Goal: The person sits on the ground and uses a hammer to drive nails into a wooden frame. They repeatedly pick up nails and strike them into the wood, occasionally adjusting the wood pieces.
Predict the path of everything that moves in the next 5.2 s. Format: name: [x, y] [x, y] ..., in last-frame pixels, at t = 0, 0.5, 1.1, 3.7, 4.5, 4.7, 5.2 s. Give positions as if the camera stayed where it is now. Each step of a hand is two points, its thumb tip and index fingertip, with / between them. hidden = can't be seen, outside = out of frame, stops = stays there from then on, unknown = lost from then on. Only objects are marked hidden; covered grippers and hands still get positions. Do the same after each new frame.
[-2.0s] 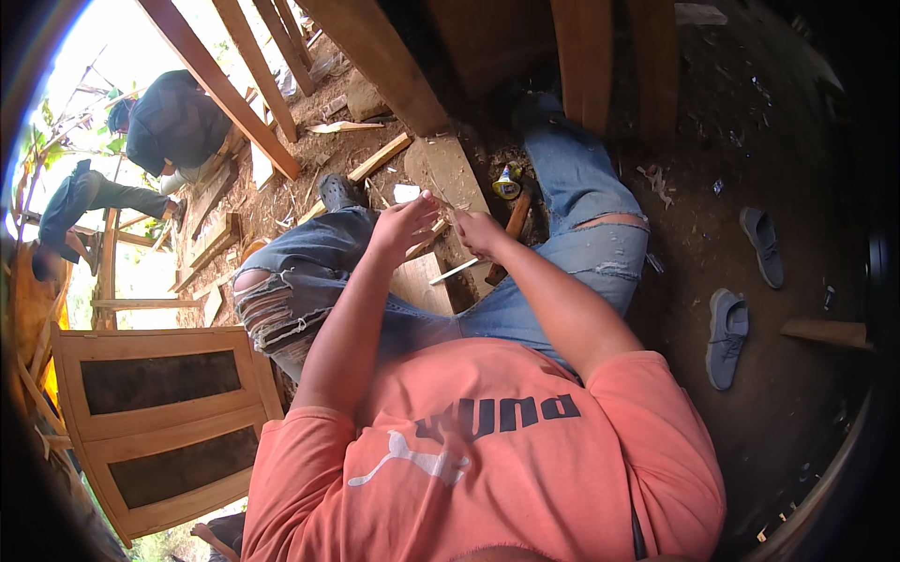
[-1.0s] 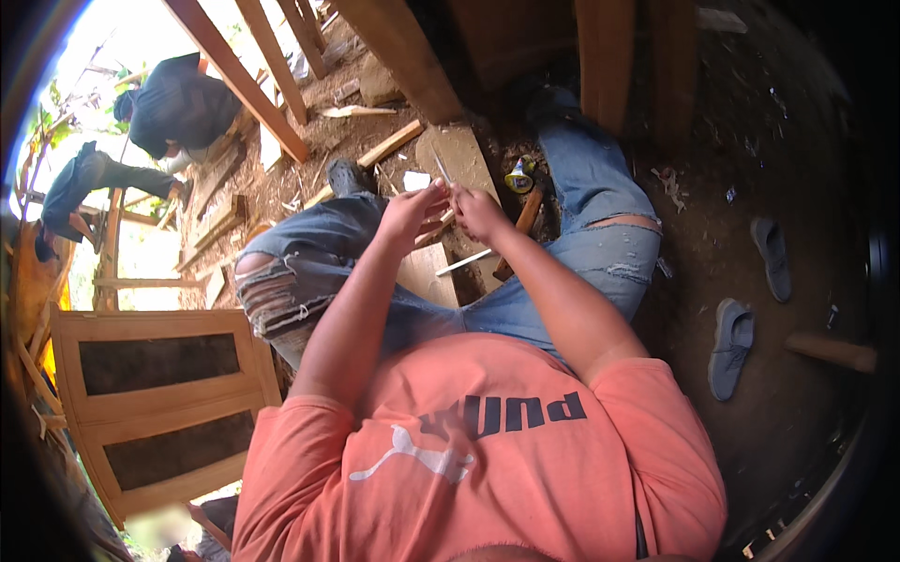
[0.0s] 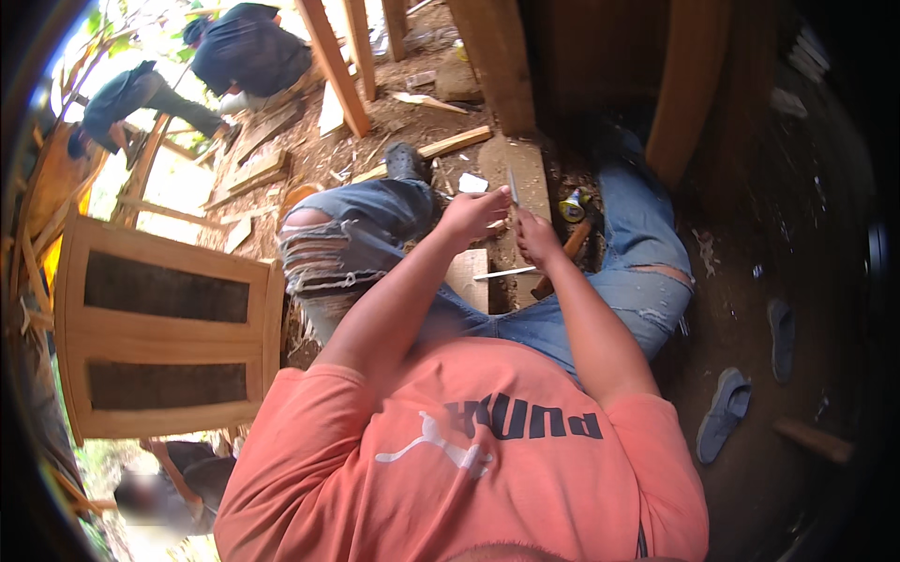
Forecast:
curved-blade carving knife: [513, 191] [533, 190] [579, 194] [585, 188] [532, 208] [528, 204] [514, 204]
left hand: [506, 190]/[507, 204] [527, 190]/[522, 205] [543, 203]/[532, 204] [554, 200]/[560, 199] [517, 183]/[521, 184] [515, 182]/[519, 185] [494, 187]/[498, 195]
right hand: [522, 210]/[521, 236] [538, 206]/[537, 228] [581, 199]/[575, 219] [587, 193]/[581, 213] [539, 211]/[539, 236] [535, 211]/[535, 235] [521, 214]/[523, 239]

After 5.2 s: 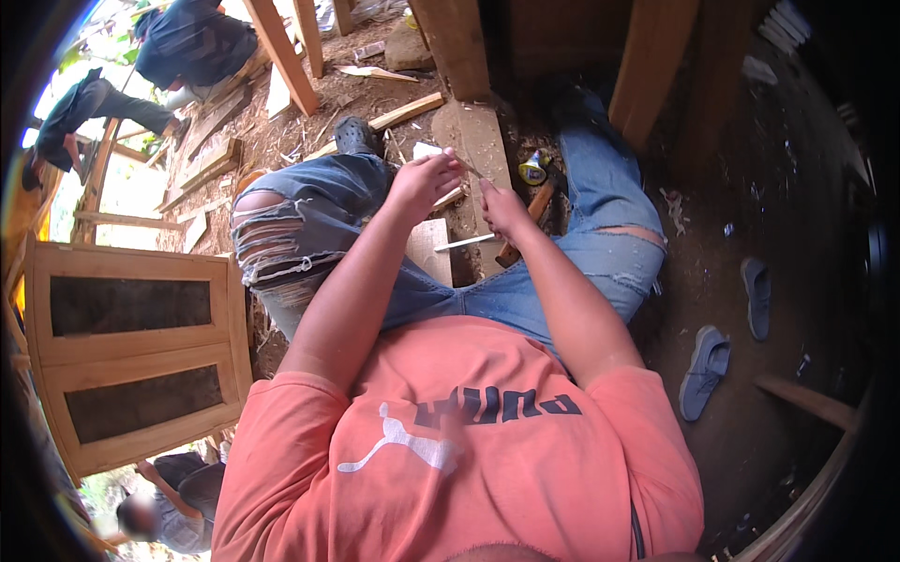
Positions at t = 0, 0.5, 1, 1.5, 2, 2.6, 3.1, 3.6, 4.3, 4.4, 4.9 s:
curved-blade carving knife: [471, 170] [470, 156] [471, 151] [483, 171] [485, 173] [487, 172] [488, 173] [493, 149] [486, 155] [487, 169] [481, 157]
thin whittled wooden peg: [463, 164] [471, 170] [469, 166] [475, 165] [476, 164] [479, 164] [479, 163] [480, 166] stops
left hand: [449, 154]/[454, 162] [454, 156]/[458, 163] [455, 155]/[460, 162] [467, 153]/[469, 161] [470, 150]/[470, 162] [478, 150]/[474, 162] [478, 149]/[477, 159] [475, 147]/[475, 154] [474, 150]/[474, 156] [470, 147]/[470, 153] [466, 155]/[469, 162]
right hand: [479, 180]/[483, 206] [476, 170]/[479, 197] [480, 167]/[482, 194] [486, 178]/[491, 202] [492, 171]/[498, 200] [493, 173]/[497, 203] [495, 176]/[499, 204] [501, 165]/[497, 195] [492, 175]/[495, 206] stops

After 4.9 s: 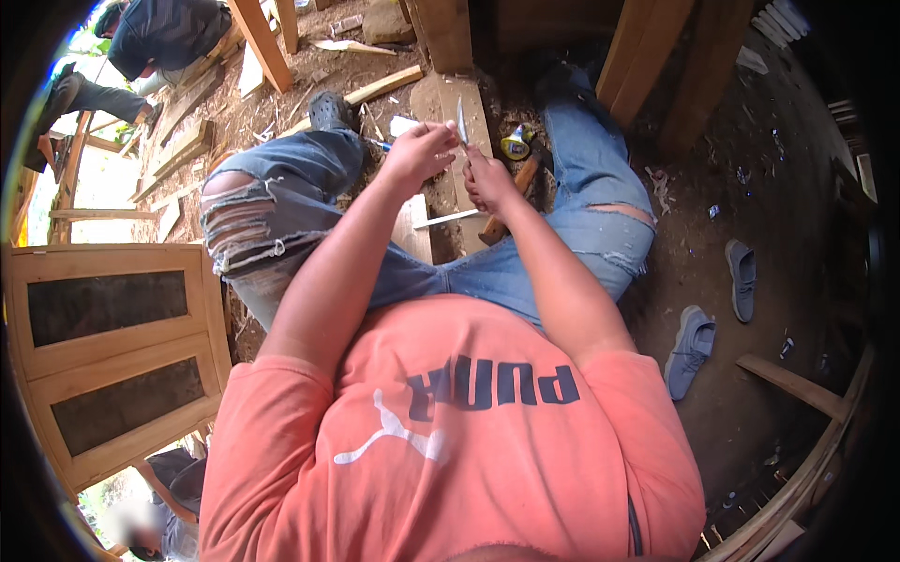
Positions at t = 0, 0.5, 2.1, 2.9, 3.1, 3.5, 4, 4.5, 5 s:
curved-blade carving knife: [463, 126] [457, 142] [459, 145] [452, 142] [441, 128] [441, 131] [455, 140] [457, 138] [463, 122]
left hand: [448, 124]/[450, 131] [430, 120]/[437, 124] [424, 123]/[431, 127] [423, 120]/[427, 126] [423, 118]/[429, 125] [422, 124]/[429, 129] [428, 120]/[432, 127] [429, 116]/[434, 120] [442, 116]/[443, 120]
right hand: [470, 148]/[473, 180] [465, 153]/[471, 183] [461, 147]/[466, 165] [461, 144]/[462, 162] [456, 142]/[457, 156] [461, 148]/[467, 167] stops

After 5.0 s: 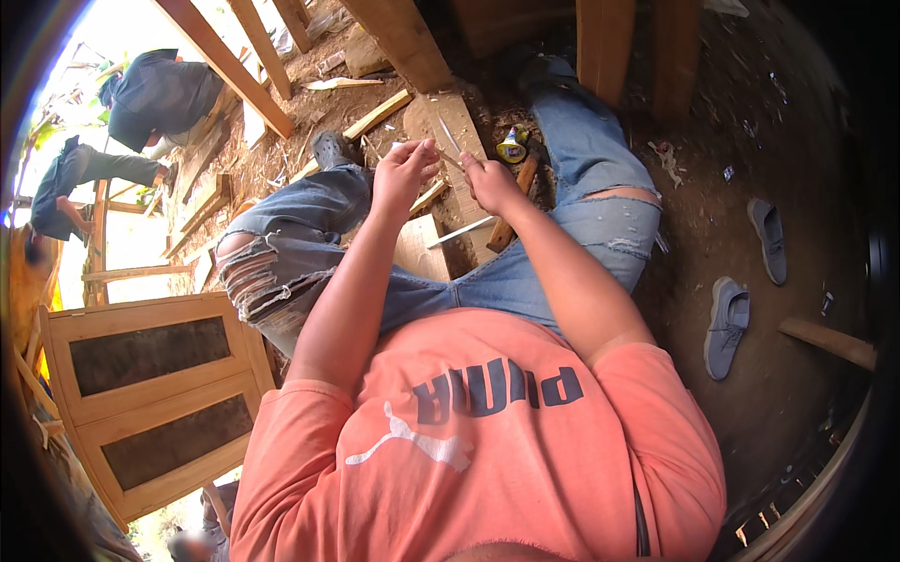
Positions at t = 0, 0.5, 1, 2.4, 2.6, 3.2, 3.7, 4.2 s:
curved-blade carving knife: [453, 142] [440, 148] [449, 154] [454, 152] [458, 158] [448, 167] [443, 160] [454, 144]
thin whittled wooden peg: [447, 157] [434, 159] [430, 157] [413, 161] [415, 165] [438, 138] stops
thin wooden stick: hidden hidden hidden hidden hidden [438, 190] [444, 177] [443, 160]
left hand: [427, 142]/[430, 145] [426, 142]/[430, 147] [428, 142]/[430, 152] [433, 142]/[431, 154] [433, 155]/[439, 167] [437, 189]/[447, 192] [442, 168]/[453, 174] [444, 170]/[455, 178]
right hand: [459, 159]/[470, 188] [453, 160]/[461, 178] [456, 164]/[460, 181] [466, 163]/[477, 177] [469, 169]/[481, 183] [467, 176]/[485, 181] [461, 173]/[474, 183] [470, 153]/[484, 169]

